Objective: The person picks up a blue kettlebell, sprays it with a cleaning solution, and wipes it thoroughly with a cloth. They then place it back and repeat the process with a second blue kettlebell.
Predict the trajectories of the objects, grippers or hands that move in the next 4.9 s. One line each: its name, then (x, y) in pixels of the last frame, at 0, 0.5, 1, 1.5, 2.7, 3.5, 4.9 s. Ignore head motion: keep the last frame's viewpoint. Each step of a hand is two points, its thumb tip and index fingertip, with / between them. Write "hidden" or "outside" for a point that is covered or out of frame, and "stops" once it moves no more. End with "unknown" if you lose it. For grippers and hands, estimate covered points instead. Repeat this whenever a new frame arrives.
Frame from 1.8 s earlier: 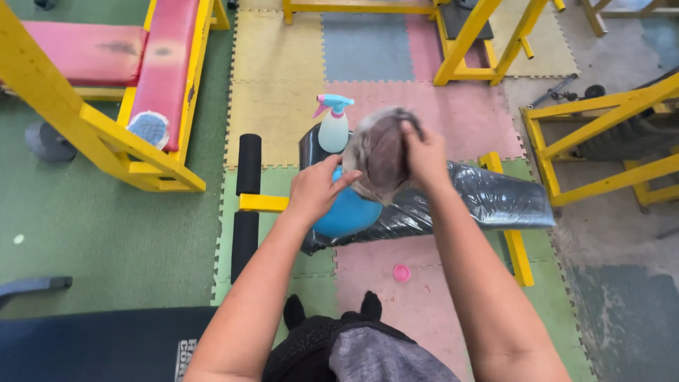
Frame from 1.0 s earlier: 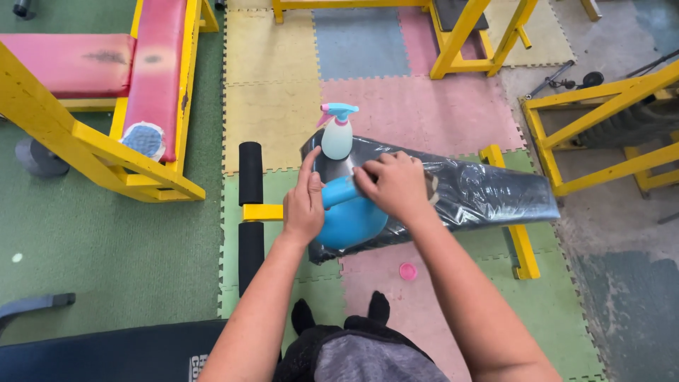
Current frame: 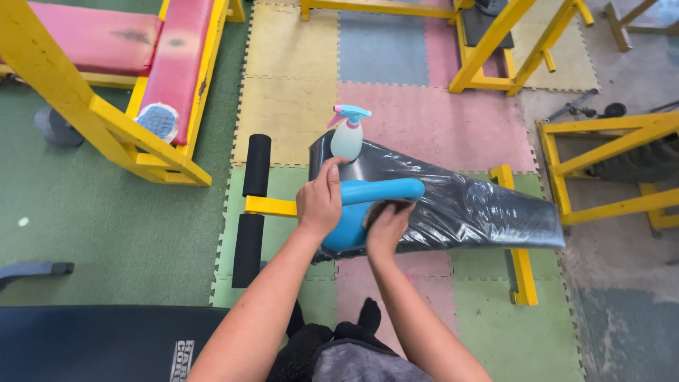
large blue kettlebell: (350, 212) (362, 200) (359, 206) (370, 210) (372, 212) (379, 214) (362, 226)
brown cleaning cloth: (380, 213) (382, 214) (379, 222) (416, 220) (365, 248) (349, 233) (397, 177)
left hand: (337, 168)/(347, 160) (360, 176)/(354, 172) (354, 194)/(344, 180) (354, 194)/(343, 182) (369, 195)/(356, 185) (371, 202)/(369, 190) (334, 179)/(351, 163)
right hand: (396, 204)/(408, 196) (344, 223)/(359, 197) (388, 254)/(363, 241) (426, 217)/(421, 201) (394, 222)/(375, 214) (350, 242)/(351, 219) (396, 213)/(389, 190)

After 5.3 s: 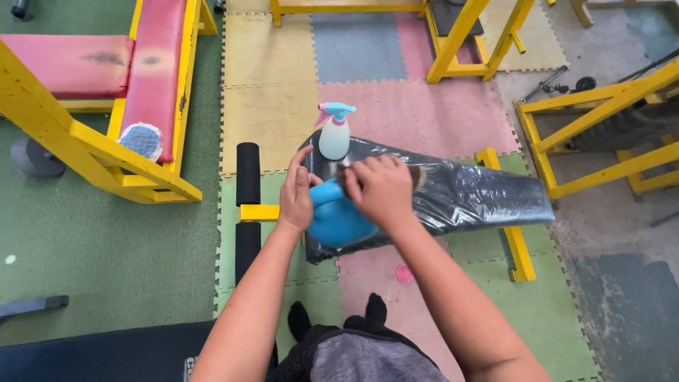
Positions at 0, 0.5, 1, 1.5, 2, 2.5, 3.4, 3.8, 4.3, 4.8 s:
large blue kettlebell: (342, 211) (346, 209) (337, 204) (348, 206) (334, 210) (334, 216) (330, 211) (335, 203) (331, 196) (310, 184)
brown cleaning cloth: (408, 176) (390, 180) (369, 205) (339, 221) (331, 176) (348, 177) (325, 179) (306, 189) (295, 207) (322, 198)
left hand: (299, 166)/(307, 146) (305, 164)/(314, 151) (312, 163)/(326, 161) (315, 168)/(333, 173) (293, 160)/(310, 147) (339, 167)/(320, 130) (334, 200)/(325, 174) (319, 198)/(301, 182) (329, 215)/(298, 200) (348, 218)/(352, 195)
right hand: (348, 171)/(354, 168) (407, 167)/(386, 171) (364, 206)/(389, 196) (349, 246)/(341, 222) (345, 192)/(331, 162) (360, 183)/(354, 143) (362, 169)/(364, 137) (357, 162)/(357, 139) (351, 167)/(349, 146) (339, 169)/(343, 156)

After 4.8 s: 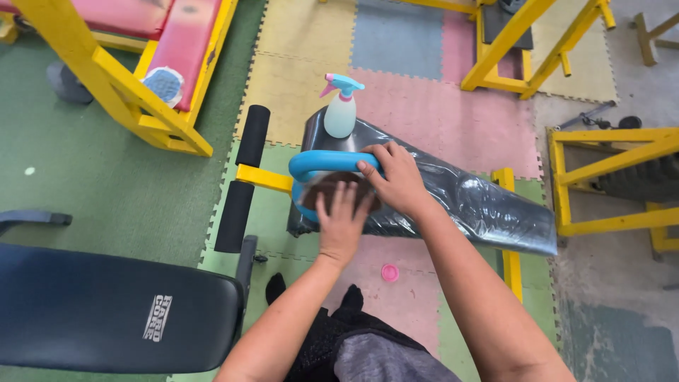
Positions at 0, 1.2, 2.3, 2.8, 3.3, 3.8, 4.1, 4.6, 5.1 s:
large blue kettlebell: (327, 178) (362, 191) (365, 202) (362, 198) (374, 194) (373, 196) (370, 197) (368, 189) (378, 185)
brown cleaning cloth: (335, 194) (343, 157) (368, 169) (370, 167) (435, 175) (376, 161) (389, 177) (386, 233) (397, 224)
left hand: (359, 217)/(366, 194) (349, 172)/(327, 146) (344, 145)/(334, 113) (350, 151)/(352, 140) (343, 149)/(342, 158) (346, 149)/(344, 160) (341, 147)/(341, 158) (346, 137)/(339, 148) (386, 175)/(365, 156)
right hand: (358, 166)/(363, 154) (384, 161)/(363, 153) (368, 166)/(373, 151) (381, 167)/(379, 169) (437, 181)/(427, 177) (399, 164)/(372, 171) (392, 191)/(378, 189) (408, 221)/(384, 220) (415, 217)/(395, 215)

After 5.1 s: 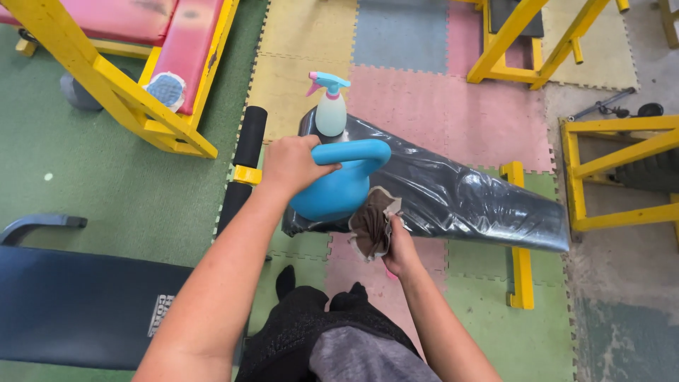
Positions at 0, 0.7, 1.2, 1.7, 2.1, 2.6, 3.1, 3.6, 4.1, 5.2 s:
large blue kettlebell: (334, 180) (320, 183) (315, 184) (321, 163) (317, 170) (317, 167) (315, 162) (295, 157) (301, 165) (327, 163)
brown cleaning cloth: (373, 222) (374, 186) (340, 148) (315, 183) (354, 140) (373, 165) (364, 179) (341, 128) (357, 176) (318, 226)
left hand: (341, 170)/(320, 152) (330, 194)/(323, 184) (299, 176)/(285, 171) (279, 160)/(265, 165) (273, 167)/(267, 178) (267, 173)/(262, 183) (266, 185)/(263, 181) (257, 193)/(254, 194) (272, 206)/(269, 207) (323, 171)/(313, 171)
right hand: (391, 214)/(372, 212) (362, 170)/(385, 159) (329, 154)/(335, 122) (294, 209)/(297, 166) (352, 134)/(347, 149) (380, 147)/(357, 151) (354, 171)/(350, 178) (328, 126)/(335, 120) (364, 156)/(348, 156) (333, 201)/(314, 199)

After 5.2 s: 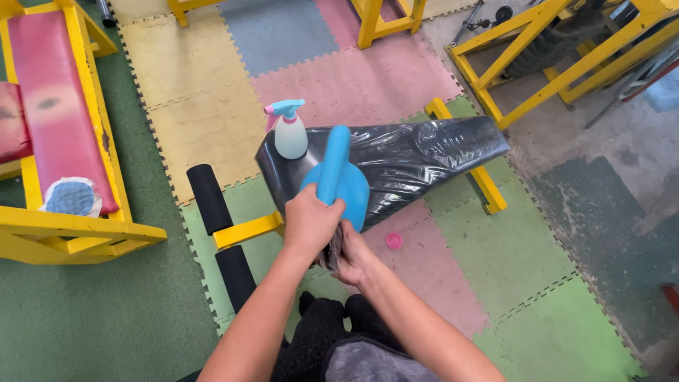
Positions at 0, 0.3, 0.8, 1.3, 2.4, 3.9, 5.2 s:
large blue kettlebell: (336, 189) (346, 194) (337, 219) (314, 220) (342, 191) (335, 204) (323, 213)
brown cleaning cloth: (332, 249) (359, 245) (348, 197) (324, 177) (354, 133) (345, 148) hidden
left hand: (336, 199)/(322, 200) (352, 203)/(335, 199) (337, 220)/(329, 197) (322, 221)/(309, 205) (354, 205)/(341, 184) (337, 219)/(321, 202) (335, 224)/(332, 216)
right hand: (336, 218)/(319, 223) (359, 213)/(342, 231) (334, 205)/(334, 174) (311, 176)/(318, 155) (346, 129)/(344, 135) (340, 139)/(330, 140) (333, 189)/(321, 177)

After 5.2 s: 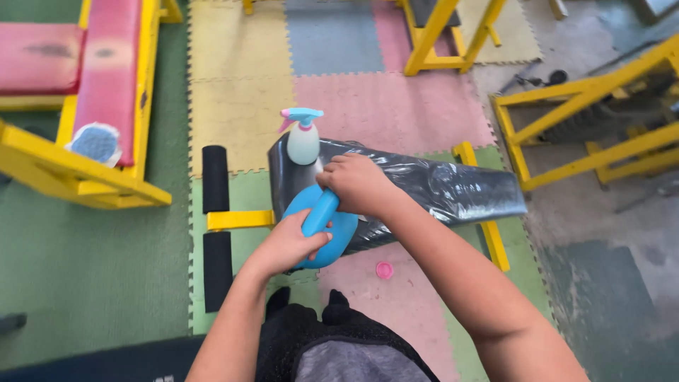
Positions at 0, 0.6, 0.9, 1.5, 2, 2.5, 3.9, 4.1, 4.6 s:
large blue kettlebell: (321, 223) (277, 221) (266, 214) (293, 299) outside outside outside outside outside
left hand: (330, 236)/(330, 228) (256, 227)/(267, 216) (248, 218)/(269, 205) (278, 296)/(307, 288) outside outside outside outside outside
right hand: (336, 201)/(327, 187) (297, 221)/(304, 208) (273, 238)/(291, 225) (295, 322)/(307, 319) outside outside outside outside outside

